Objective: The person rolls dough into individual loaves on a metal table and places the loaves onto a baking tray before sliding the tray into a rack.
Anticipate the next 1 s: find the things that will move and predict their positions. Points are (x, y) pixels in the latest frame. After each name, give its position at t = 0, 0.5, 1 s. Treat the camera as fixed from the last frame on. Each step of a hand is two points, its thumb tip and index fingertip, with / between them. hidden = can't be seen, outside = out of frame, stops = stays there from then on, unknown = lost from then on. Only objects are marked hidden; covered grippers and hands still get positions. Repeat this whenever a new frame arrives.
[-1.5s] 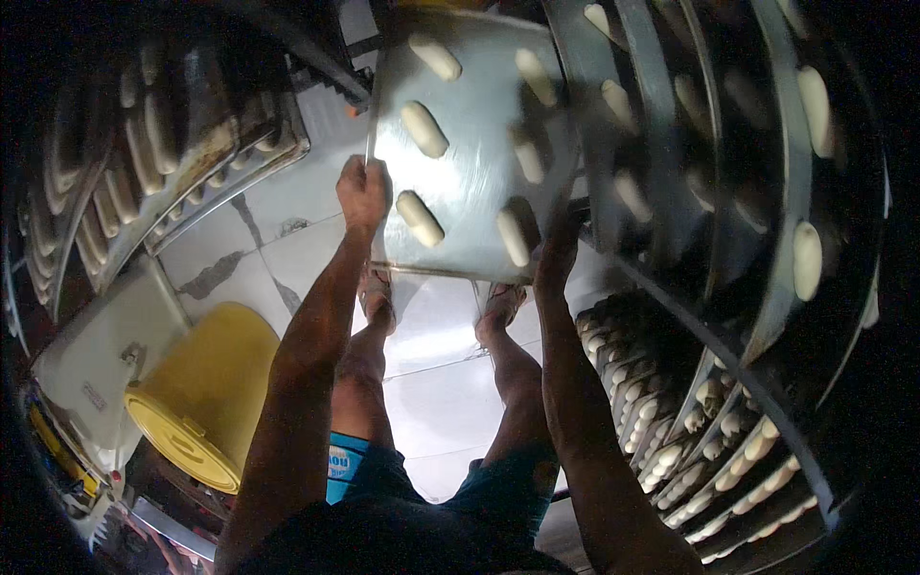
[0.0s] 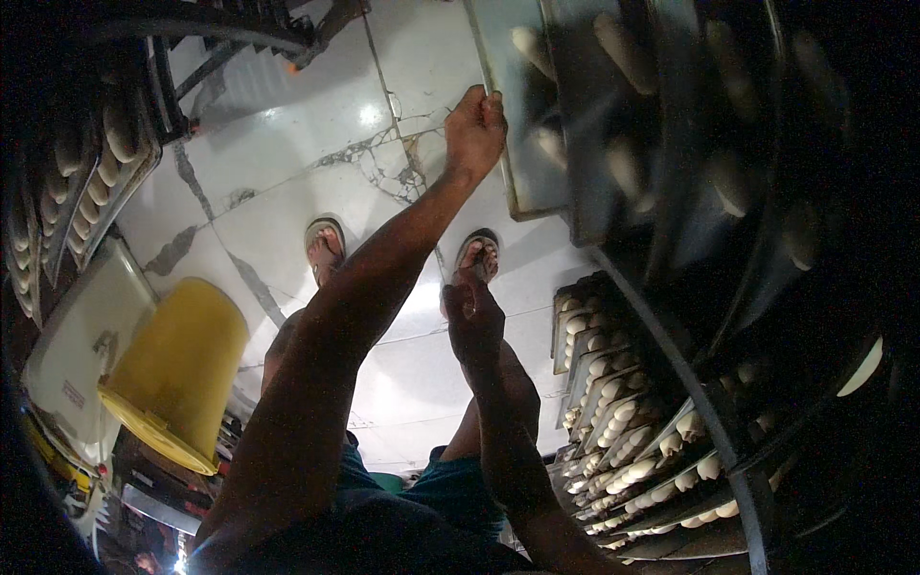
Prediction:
metal baking tray with dough loaves: (553, 93) (577, 107) hidden
left hand: (497, 94)/(492, 113) (550, 108)/(544, 101) (390, 201)/(384, 189)

